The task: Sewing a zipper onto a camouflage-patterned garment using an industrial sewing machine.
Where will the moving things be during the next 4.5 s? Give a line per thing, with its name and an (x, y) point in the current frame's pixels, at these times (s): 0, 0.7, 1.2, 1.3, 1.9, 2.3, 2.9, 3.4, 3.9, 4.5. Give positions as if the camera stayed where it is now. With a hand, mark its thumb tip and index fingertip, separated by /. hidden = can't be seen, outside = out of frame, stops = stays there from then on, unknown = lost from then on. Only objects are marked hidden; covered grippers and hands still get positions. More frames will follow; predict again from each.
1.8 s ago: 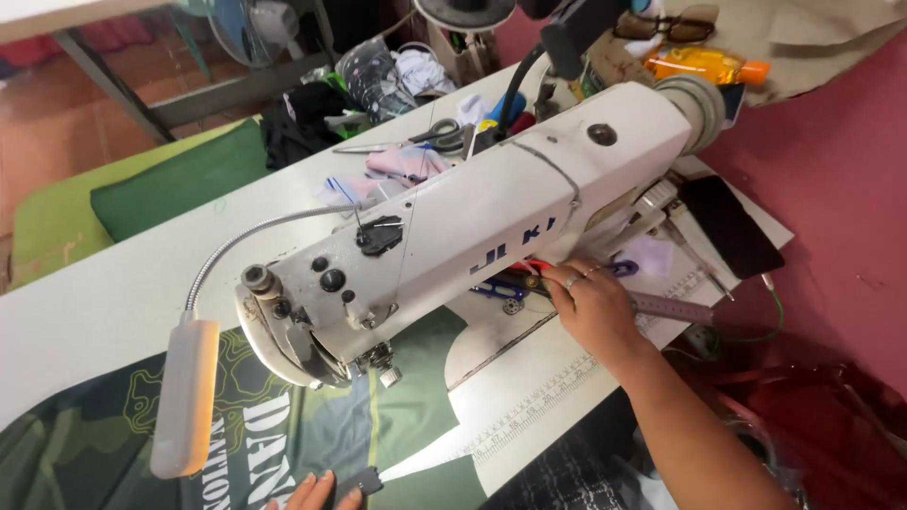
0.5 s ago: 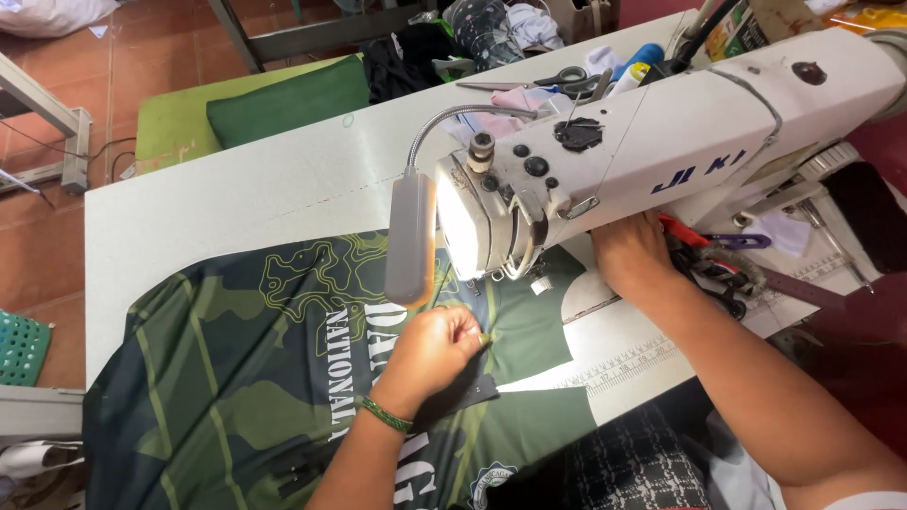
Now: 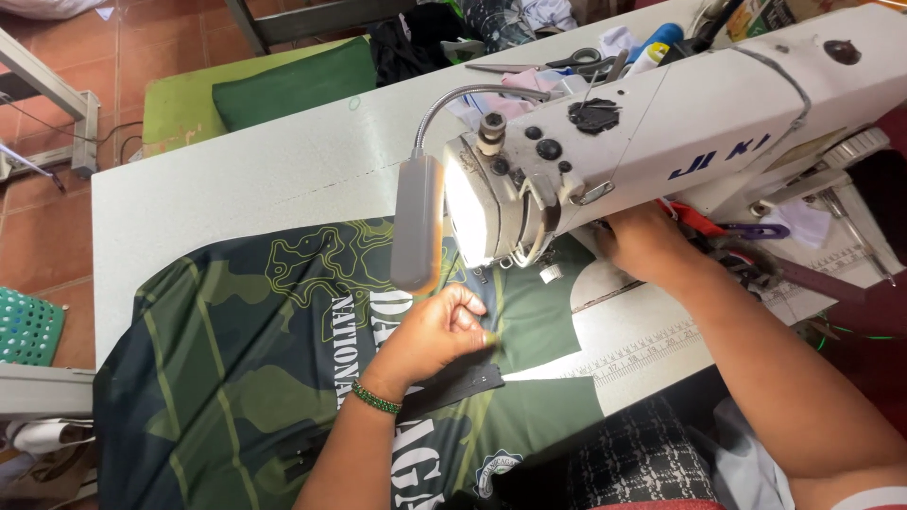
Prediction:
green camouflage garment with zipper: (319, 368) (313, 366) (319, 361) (319, 359) (365, 350) (345, 392) (331, 476) (318, 462) (317, 463) (348, 472)
blue thread snips: hidden hidden hidden hidden (642, 236) (614, 304) (553, 452) (468, 374) (527, 422) (600, 334)
left hand: (484, 336)/(478, 322) (484, 326)/(475, 304) (485, 328)/(470, 308) (468, 330)/(464, 313) (381, 248)/(360, 225) (380, 260)/(354, 249) outside (461, 402)/(446, 402) (435, 411)/(435, 411) (511, 409)/(508, 384)
right hand: (594, 226)/(600, 221) (509, 361)/(491, 345) (530, 374)/(498, 359) (568, 352)/(542, 332) (648, 249)/(648, 246) (612, 230)/(614, 231) (553, 448)/(531, 426) (491, 367)/(479, 358) (518, 432)/(516, 400) (620, 334)/(597, 323)

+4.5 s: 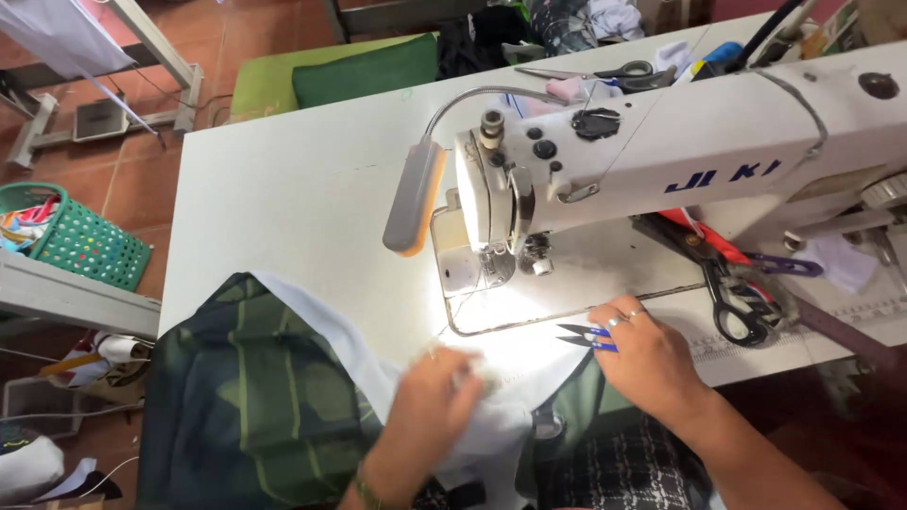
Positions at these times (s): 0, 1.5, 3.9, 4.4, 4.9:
green camouflage garment with zipper: (340, 411) (289, 409) hidden (340, 338) (346, 349)
blue thread snips: (591, 337) (531, 355) (590, 279) (598, 291) (562, 332)
left hand: (490, 387)/(493, 365) (327, 204)/(324, 199) unknown
right hand: (616, 343)/(595, 329) (511, 357)/(511, 354) (589, 295)/(578, 284) (583, 305)/(588, 302) (563, 339)/(559, 339)

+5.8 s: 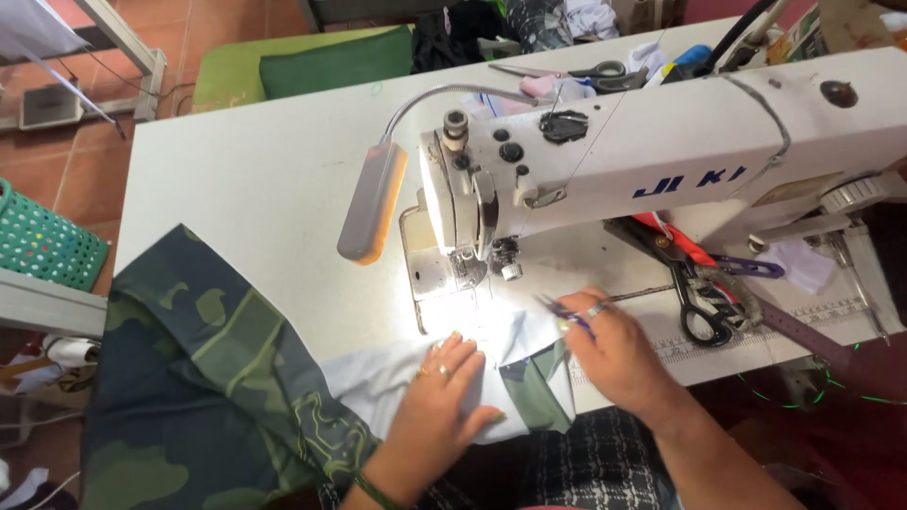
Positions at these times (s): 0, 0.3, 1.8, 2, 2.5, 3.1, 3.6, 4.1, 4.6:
green camouflage garment with zipper: (298, 390) (284, 393) (295, 381) (296, 383) (290, 384) (292, 381) (295, 369) stops
blue thread snips: (567, 313) (500, 350) (501, 372) (499, 371) (496, 372) (535, 358) (507, 362) (502, 360) (497, 357)
left hand: (500, 413)/(480, 357) (506, 422)/(486, 381) (484, 388)/(481, 370) (493, 396)/(483, 365) (493, 398)/(482, 363) (486, 380)/(490, 358) (487, 381)/(501, 343) stops
right hand: (564, 332)/(551, 311) (512, 354)/(494, 347) (521, 379)/(505, 364) (513, 377)/(505, 362) (523, 370)/(507, 364) (546, 372)/(529, 346) (540, 372)/(519, 352) (533, 367)/(509, 350) (527, 357)/(506, 352)

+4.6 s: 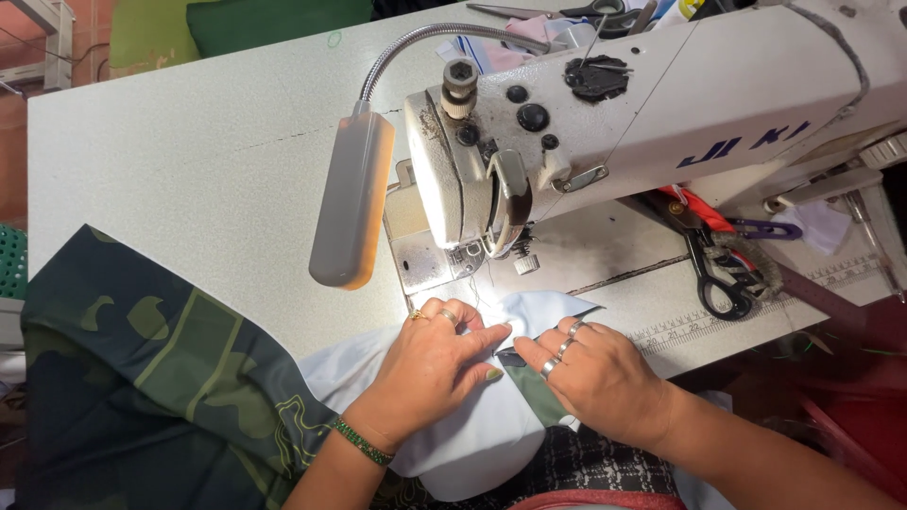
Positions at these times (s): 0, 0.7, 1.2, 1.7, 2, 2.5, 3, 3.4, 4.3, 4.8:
green camouflage garment with zipper: (262, 394) (264, 391) (266, 391) (274, 390) (284, 384) (276, 361) (251, 403) (247, 386) (263, 378) (251, 393)
blue thread snips: (510, 351) (504, 351) (503, 350) (557, 224) (614, 233) stops
left hand: (495, 371)/(508, 329) (488, 353)/(510, 327) (489, 354)/(511, 327) (468, 375)/(481, 338) (369, 405)/(311, 356) (321, 318)/(305, 252) (284, 479)/(286, 471) (367, 347)/(368, 318) (409, 318)/(401, 307) (411, 325)/(406, 352)
right hand: (544, 348)/(520, 345) (533, 349)/(513, 339) (529, 353)/(511, 338) (582, 249)/(560, 220) (505, 287)/(485, 270) (521, 243)/(537, 243) (446, 386)/(458, 360) (457, 329)/(460, 346) (464, 302)/(469, 292) (470, 322)/(442, 321)

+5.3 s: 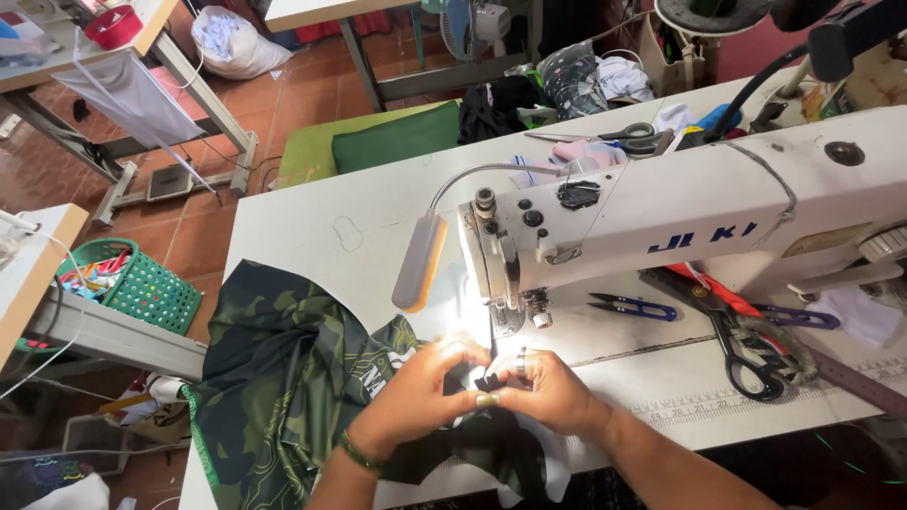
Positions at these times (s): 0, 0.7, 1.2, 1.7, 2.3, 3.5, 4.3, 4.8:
green camouflage garment with zipper: (340, 390) (305, 398) (313, 411) (315, 406) (322, 401) (304, 422) (310, 406) (311, 411)
left hand: (485, 390)/(477, 365) (429, 372)/(415, 388) (439, 405)/(428, 405) (424, 399)/(427, 396) (401, 397)/(396, 377) (405, 456)/(407, 435) (382, 420)/(388, 422) (382, 425)/(390, 418)
right hand: (487, 395)/(498, 401) (471, 452)/(487, 444) (509, 419)/(492, 416) (477, 458)/(504, 449) (518, 413)/(506, 403) (528, 399)/(513, 390) (525, 412)/(519, 416) (521, 411)/(504, 405)

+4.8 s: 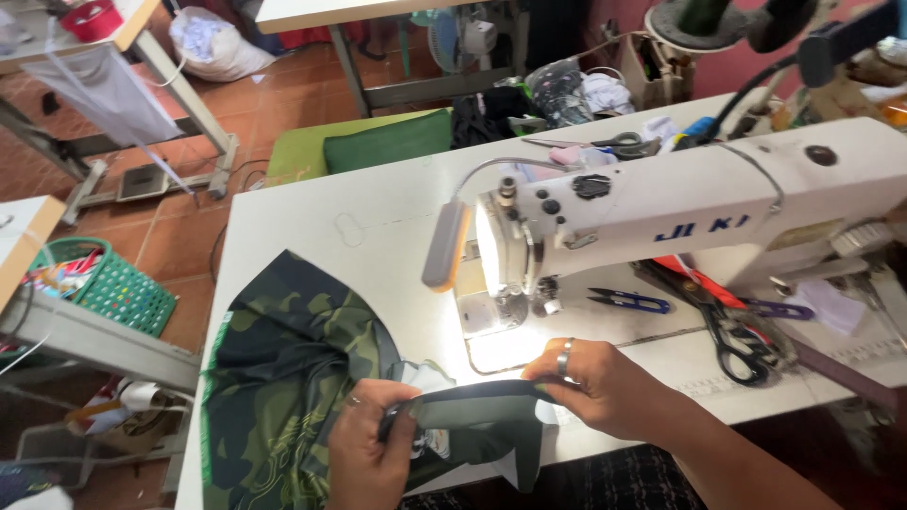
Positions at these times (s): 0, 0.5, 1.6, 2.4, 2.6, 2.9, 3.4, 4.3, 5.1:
green camouflage garment with zipper: (340, 390) (322, 403) (292, 365) (377, 388) (372, 386) (373, 371) (373, 353) (375, 345) (364, 366)
left hand: (410, 403)/(417, 397) (423, 451)/(423, 442) (247, 414)/(267, 381) (506, 330)/(514, 321) (519, 377)/(508, 341) (524, 390)/(510, 344) (519, 363)/(505, 327) (517, 352)/(500, 323) (509, 356)/(496, 310)
right hand: (541, 388)/(526, 383) (548, 373)/(536, 362) (426, 473)/(423, 476) (544, 405)/(539, 403) (542, 393)/(540, 391) (520, 361)/(510, 328) (515, 344)/(535, 331) (520, 340)/(529, 326) (527, 365)/(518, 341)

